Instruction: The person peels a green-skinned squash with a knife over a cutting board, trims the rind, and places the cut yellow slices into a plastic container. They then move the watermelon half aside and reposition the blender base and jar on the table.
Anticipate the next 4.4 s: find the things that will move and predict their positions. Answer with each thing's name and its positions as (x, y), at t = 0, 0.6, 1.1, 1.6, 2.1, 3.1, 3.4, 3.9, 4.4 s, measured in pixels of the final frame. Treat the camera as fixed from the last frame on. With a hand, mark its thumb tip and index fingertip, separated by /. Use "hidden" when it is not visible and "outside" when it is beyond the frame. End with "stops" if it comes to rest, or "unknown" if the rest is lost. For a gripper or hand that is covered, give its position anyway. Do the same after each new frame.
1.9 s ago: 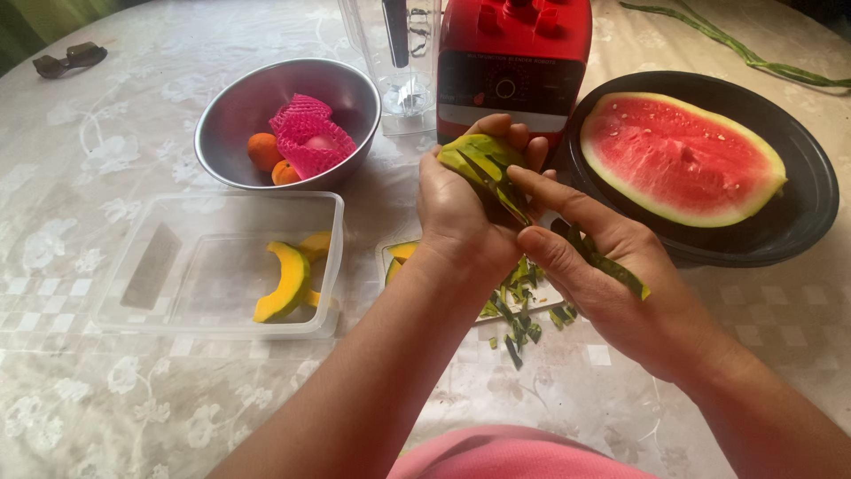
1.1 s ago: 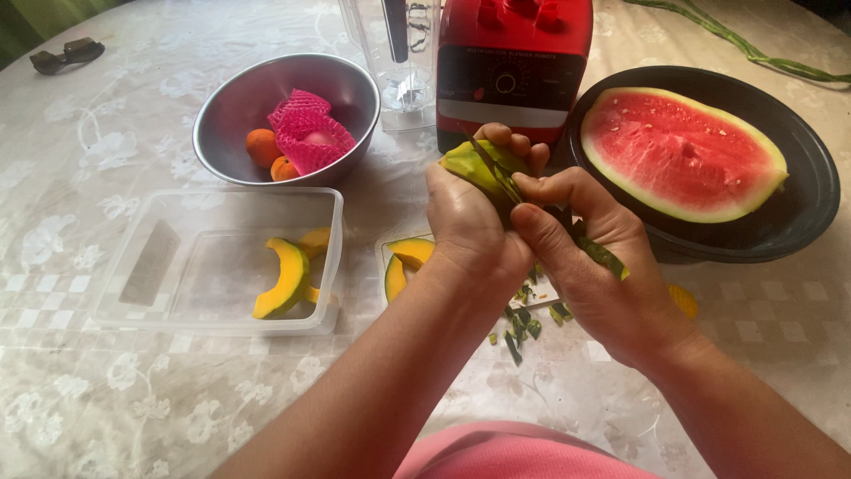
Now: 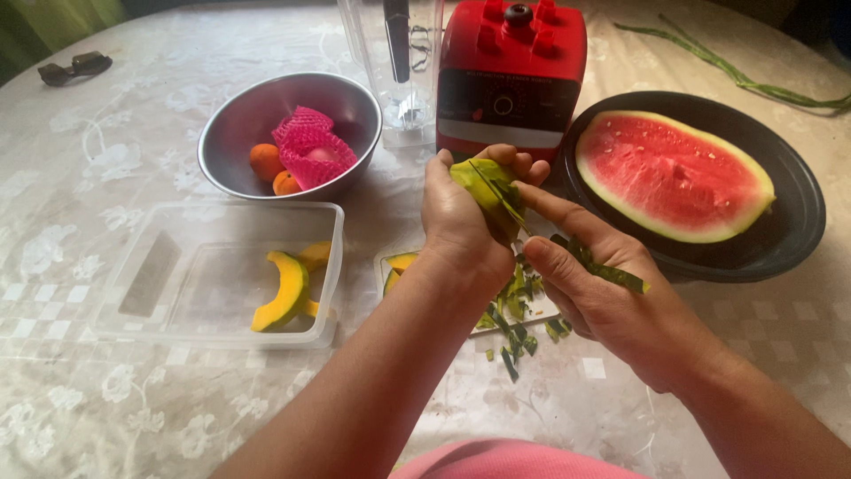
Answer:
small kitchen knife: (532, 229) (535, 212) (541, 209) (538, 207) (536, 208) (545, 216) (545, 218) (548, 209) (533, 211)
thick pale green and yellow squash wedge: (487, 190) (492, 178) (498, 182) (497, 173) (496, 170) (492, 175) (495, 171) (497, 165) (496, 176)
left hand: (443, 159)/(508, 155) (450, 146)/(510, 146) (452, 151)/(520, 152) (448, 131)/(534, 133) (449, 130)/(529, 148) (435, 132)/(506, 129) (448, 123)/(515, 119) (445, 107)/(532, 118) (443, 129)/(521, 138)
right hand: (532, 246)/(521, 197) (538, 230)/(506, 198) (539, 218)/(523, 208) (541, 221)/(516, 170) (546, 228)/(511, 189) (550, 234)/(533, 183) (549, 234)/(538, 169) (550, 229)/(531, 176) (534, 234)/(519, 177)

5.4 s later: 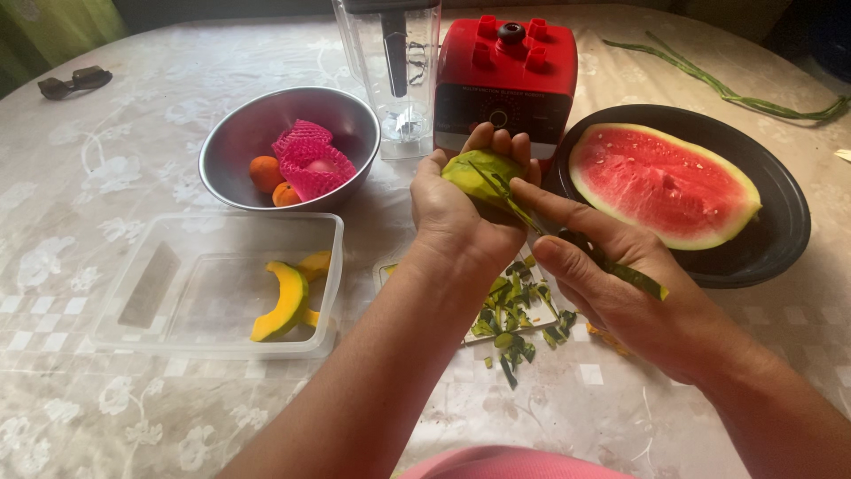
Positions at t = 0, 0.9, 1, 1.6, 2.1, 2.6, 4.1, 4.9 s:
small kitchen knife: (535, 224) (522, 228) (519, 225) (524, 192) (532, 222) (540, 216) (544, 253) (532, 281)
thick pale green and yellow squash wedge: (483, 180) (483, 192) (484, 191) (484, 195) (478, 175) (482, 165) (392, 226) (343, 263)
left hand: (443, 158)/(490, 126) (446, 165)/(493, 146) (447, 161)/(496, 147) (447, 175)/(490, 150) (437, 139)/(501, 126) (440, 119)/(516, 118) (400, 183)/(397, 199) (352, 227)/(336, 211)
right hand: (543, 246)/(520, 194) (528, 246)/(510, 227) (527, 242)/(510, 228) (547, 220)/(531, 219) (538, 242)/(515, 186) (548, 231)/(511, 191) (544, 274)/(545, 251) (544, 303)/(531, 264)

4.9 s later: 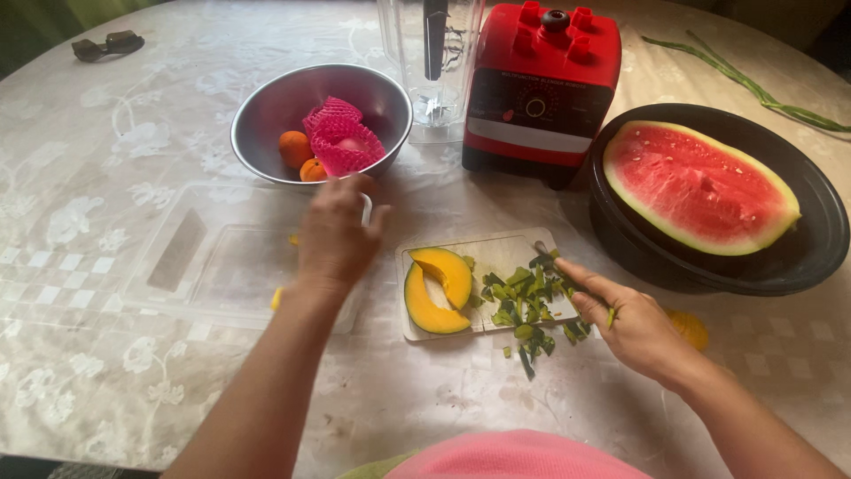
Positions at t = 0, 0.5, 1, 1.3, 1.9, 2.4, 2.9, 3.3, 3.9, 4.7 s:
small kitchen knife: (561, 275) (568, 281) (619, 298) (636, 282) (616, 231) (565, 237) (550, 238) (547, 236) (548, 218) (552, 227)
thick pale green and yellow squash wedge: (384, 241) (353, 262) stops
squash slice with dark green rind: (449, 270) (449, 270) (479, 245) (510, 246) (564, 191) (533, 194) (537, 190) (537, 189) (545, 187) (532, 176)
left hand: (384, 208)/(369, 192) (497, 290)/(454, 251) (485, 294)/(474, 252) (498, 263)/(488, 239) (498, 176)/(528, 174) (500, 153)/(507, 154) (487, 159)/(500, 170) (488, 158)/(503, 166) (498, 162)/(514, 172) (484, 153)/(517, 151)
right hand: (573, 298)/(561, 259) (563, 301)/(558, 261) (584, 322)/(634, 270) (609, 302)/(638, 275) (577, 245)/(575, 238) (560, 258)/(559, 184) (546, 262)/(550, 182) (546, 261)/(550, 180) (553, 243)/(549, 196) (551, 247)/(556, 177)

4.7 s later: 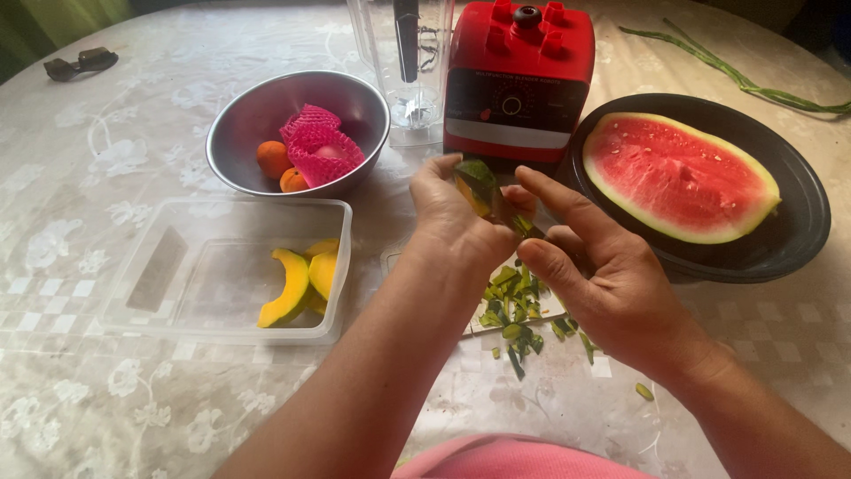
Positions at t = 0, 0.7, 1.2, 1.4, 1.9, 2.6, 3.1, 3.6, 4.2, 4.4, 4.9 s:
small kitchen knife: (525, 228) (510, 228) (513, 197) (533, 197) (538, 183) (531, 202) (522, 210) (523, 215) (522, 201) (526, 187) (543, 216)
squash slice with dark green rind: (476, 189) (494, 207) (502, 215) (505, 205) (494, 200) (501, 193) (501, 178) (500, 178) (501, 185) (501, 200) (508, 189)
left hand: (456, 153)/(489, 150) (472, 166)/(510, 173) (484, 182)/(533, 184) (490, 165)/(531, 169) (480, 164)/(515, 166) (471, 144)/(521, 136) (464, 140)/(512, 151) (450, 139)/(498, 142) (451, 157)/(493, 155) (467, 167)/(507, 169) (485, 157)/(527, 153)
right hand: (524, 249)/(527, 176) (526, 255)/(510, 199) (536, 232)/(520, 206) (549, 222)/(527, 205) (560, 211)/(539, 183) (554, 228)/(535, 166) (537, 241)/(536, 165) (545, 243)/(536, 170) (533, 236)/(522, 191) (546, 217)/(528, 197) (557, 243)/(548, 170)

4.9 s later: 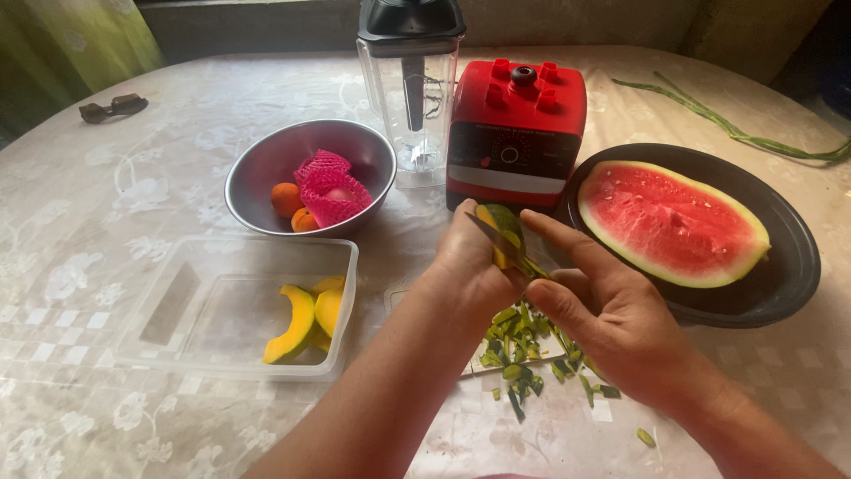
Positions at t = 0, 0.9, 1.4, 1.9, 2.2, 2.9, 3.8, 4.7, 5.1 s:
small kitchen knife: (525, 263) (500, 274) (495, 259) (522, 226) (527, 283) (508, 284) (496, 263) stops
squash slice with dark green rind: (500, 233) (492, 260) (484, 258) (507, 270) (447, 288) (464, 279) (489, 234) (486, 231) (485, 224)
left hand: (479, 202)/(518, 200) (465, 223)/(502, 226) (453, 240)/(498, 245) (477, 234)/(513, 246) (433, 262)/(456, 276) (440, 245)/(465, 259) (450, 197)/(496, 202) stops
right hand: (537, 289)/(531, 220) (511, 299)/(500, 249) (508, 281)/(494, 251) (542, 254)/(523, 255) (530, 288)/(522, 289) (502, 296)/(506, 264) (506, 292)/(513, 216) (500, 288)/(507, 211) (497, 279)/(504, 196)

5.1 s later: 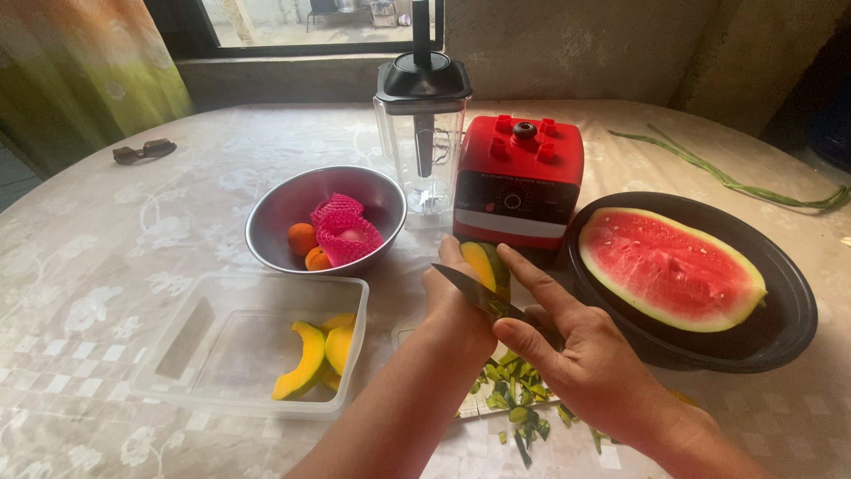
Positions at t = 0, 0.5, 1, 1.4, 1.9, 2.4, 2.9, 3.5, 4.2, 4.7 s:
small kitchen knife: (495, 305) (494, 300) (494, 295) (490, 285) (487, 301) (489, 297) (494, 289) (498, 310) (492, 296) (498, 277)
squash slice with dark green rind: (485, 270) (481, 267) (480, 271) (474, 271) (486, 284) (468, 288) (477, 294) (486, 299) (492, 310) (505, 316)
left hand: (450, 238)/(494, 244) (443, 239)/(475, 247) (443, 246)/(462, 263) (447, 255)/(453, 272) (444, 264)/(457, 272) (442, 279)/(460, 285) (449, 288)/(459, 293) (463, 265)/(499, 275) (473, 261)/(513, 276) (478, 275)/(511, 296)
right hand: (497, 327)/(503, 246) (498, 324)/(500, 257) (500, 323)/(497, 273) (504, 319)/(502, 280) (499, 328)/(495, 285) (498, 327)/(498, 285) (503, 315)/(500, 303) (505, 335)/(507, 273) (505, 325)/(496, 282) (513, 303)/(507, 266)

